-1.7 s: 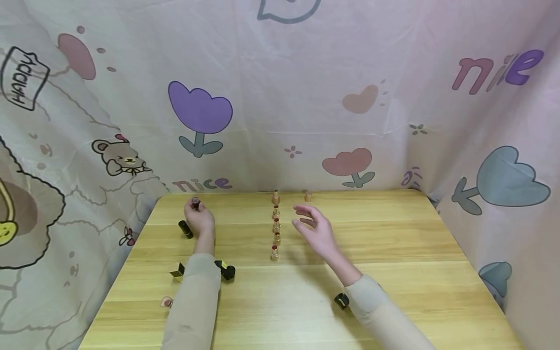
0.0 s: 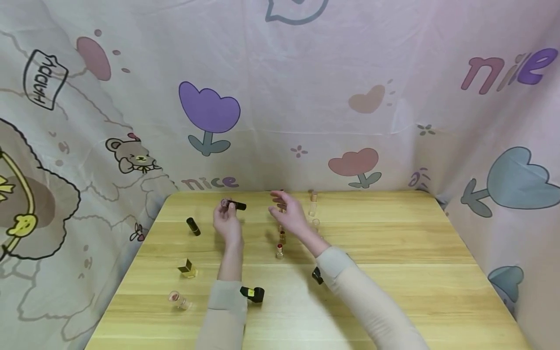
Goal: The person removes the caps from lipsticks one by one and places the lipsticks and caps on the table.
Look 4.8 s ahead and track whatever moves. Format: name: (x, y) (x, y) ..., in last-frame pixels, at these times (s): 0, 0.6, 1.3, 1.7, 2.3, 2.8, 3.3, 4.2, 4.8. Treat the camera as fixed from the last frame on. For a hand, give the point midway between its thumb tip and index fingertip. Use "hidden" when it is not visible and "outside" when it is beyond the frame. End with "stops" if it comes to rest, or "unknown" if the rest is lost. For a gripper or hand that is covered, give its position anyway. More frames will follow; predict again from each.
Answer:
red lipstick in black tube: (241, 206) (254, 205) (266, 204) (268, 205) (270, 206) (272, 205) (282, 203) (311, 210) (326, 226)
smoky gray lipstick cap: (229, 204) (242, 203) (252, 201) (254, 202) (257, 202) (257, 201) (240, 200) (263, 212) (267, 231)
left hand: (222, 202) (235, 202) (244, 201) (248, 201) (250, 202) (250, 202) (232, 199) (258, 212) (263, 233)
right hand: (264, 201) (255, 202) (254, 205) (256, 206) (259, 207) (261, 207) (276, 206) (304, 213) (320, 230)

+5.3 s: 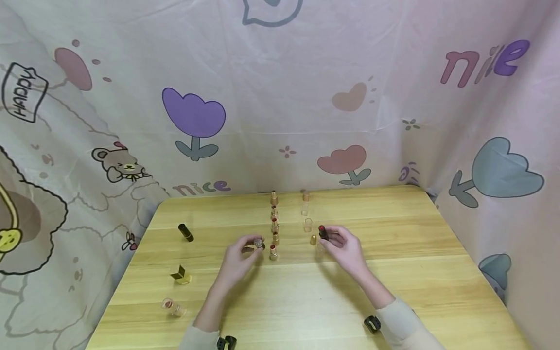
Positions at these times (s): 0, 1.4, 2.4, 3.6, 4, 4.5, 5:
red lipstick in black tube: (323, 232) (329, 257) (326, 261) stops
smoky gray lipstick cap: (260, 244) (266, 266) stops
round black and gold lipstick: (188, 236) (188, 236) hidden hidden hidden hidden (208, 227)
round black lipstick cap: (183, 228) (183, 228) (183, 228) (183, 227) (182, 227) (185, 227) (195, 225)
left hand: (255, 246) (263, 273) (197, 215) (172, 226) (173, 227) (177, 225) (188, 221)
right hand: (318, 238) (323, 263) (321, 268) (318, 268) (319, 261) (316, 241) (305, 222)

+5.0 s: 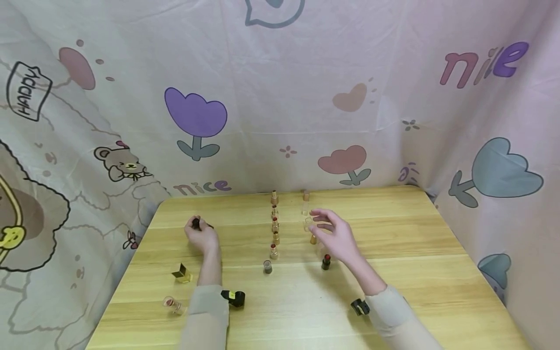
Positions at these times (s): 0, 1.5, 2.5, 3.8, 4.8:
round black and gold lipstick: (209, 227) (246, 211) (264, 206) (270, 211) (271, 213)
round black lipstick cap: (196, 224) (231, 209) (248, 204) (255, 209) (256, 207)
left hand: (189, 220) (223, 206) (240, 201) (246, 206) (247, 205)
right hand: (306, 221) (264, 202) (256, 208) (261, 214) (261, 216)

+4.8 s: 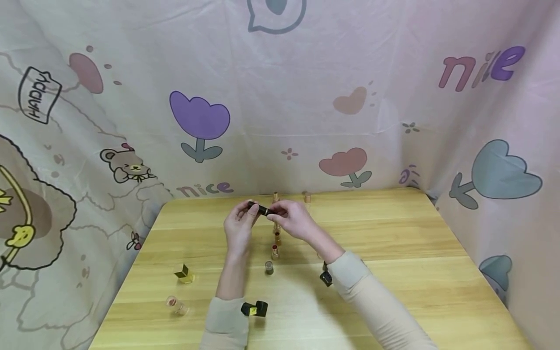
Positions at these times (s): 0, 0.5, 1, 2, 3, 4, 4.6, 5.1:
round black and gold lipstick: (272, 214) (273, 212) (273, 212) (297, 214) (315, 232) (331, 258) (333, 266) (332, 277)
round black lipstick cap: (258, 208) (256, 207) (243, 205) (248, 216) (252, 258) (258, 275) (260, 279) (260, 279)
left hand: (249, 205) (251, 202) (232, 199) (245, 214) (254, 264) (257, 285) (256, 282) (229, 252)
right hand: (262, 217) (260, 216) (269, 218) (292, 221) (311, 239) (324, 264) (325, 274) (324, 285)

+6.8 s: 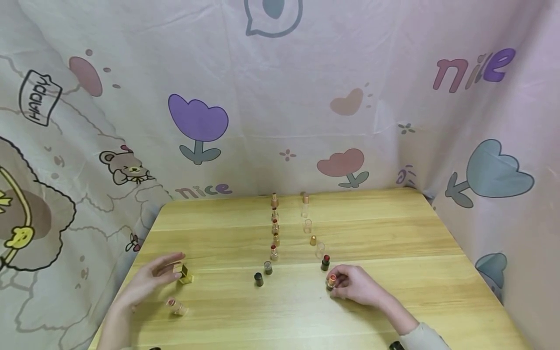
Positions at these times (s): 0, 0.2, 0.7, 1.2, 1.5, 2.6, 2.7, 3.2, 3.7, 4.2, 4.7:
square gold lipstick: (186, 278) (187, 278) (188, 276) (194, 265) (201, 248) (260, 215) (265, 214) (281, 209) (290, 207) (299, 207) (312, 205)
square black and gold lipstick cap: (180, 270) (180, 269) (182, 266) (182, 257) (189, 241) (246, 208) (251, 207) (267, 204) (275, 202) (283, 202) (267, 193)
left hand: (171, 266) (175, 267) (178, 266) (177, 256) (182, 240) (239, 209) (244, 208) (261, 203) (270, 202) (276, 200) (261, 193)
right hand: (325, 292) (325, 290) (329, 275) (328, 255) (328, 242) (311, 210) (308, 209) (294, 204) (283, 207) (289, 209) (306, 208)

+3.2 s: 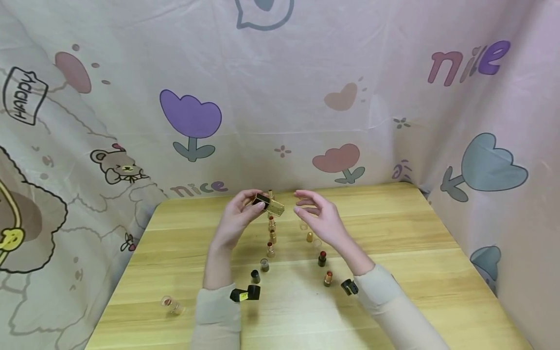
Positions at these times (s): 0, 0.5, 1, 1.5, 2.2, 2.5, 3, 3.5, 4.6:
square gold lipstick: (276, 207) (286, 204) (294, 205) (307, 203) (326, 196) (330, 196) (335, 198) (342, 204) (344, 206)
square black and gold lipstick cap: (262, 201) (271, 199) (279, 199) (262, 191) (296, 191) (304, 191) (311, 193) (316, 199) (317, 206)
left hand: (256, 201) (266, 199) (272, 197) (257, 190) (294, 192) (304, 192) (309, 198) (311, 199) (311, 207)
right hand: (289, 202) (279, 205) (285, 206) (302, 205) (323, 201) (326, 198) (332, 202) (338, 204) (342, 207)

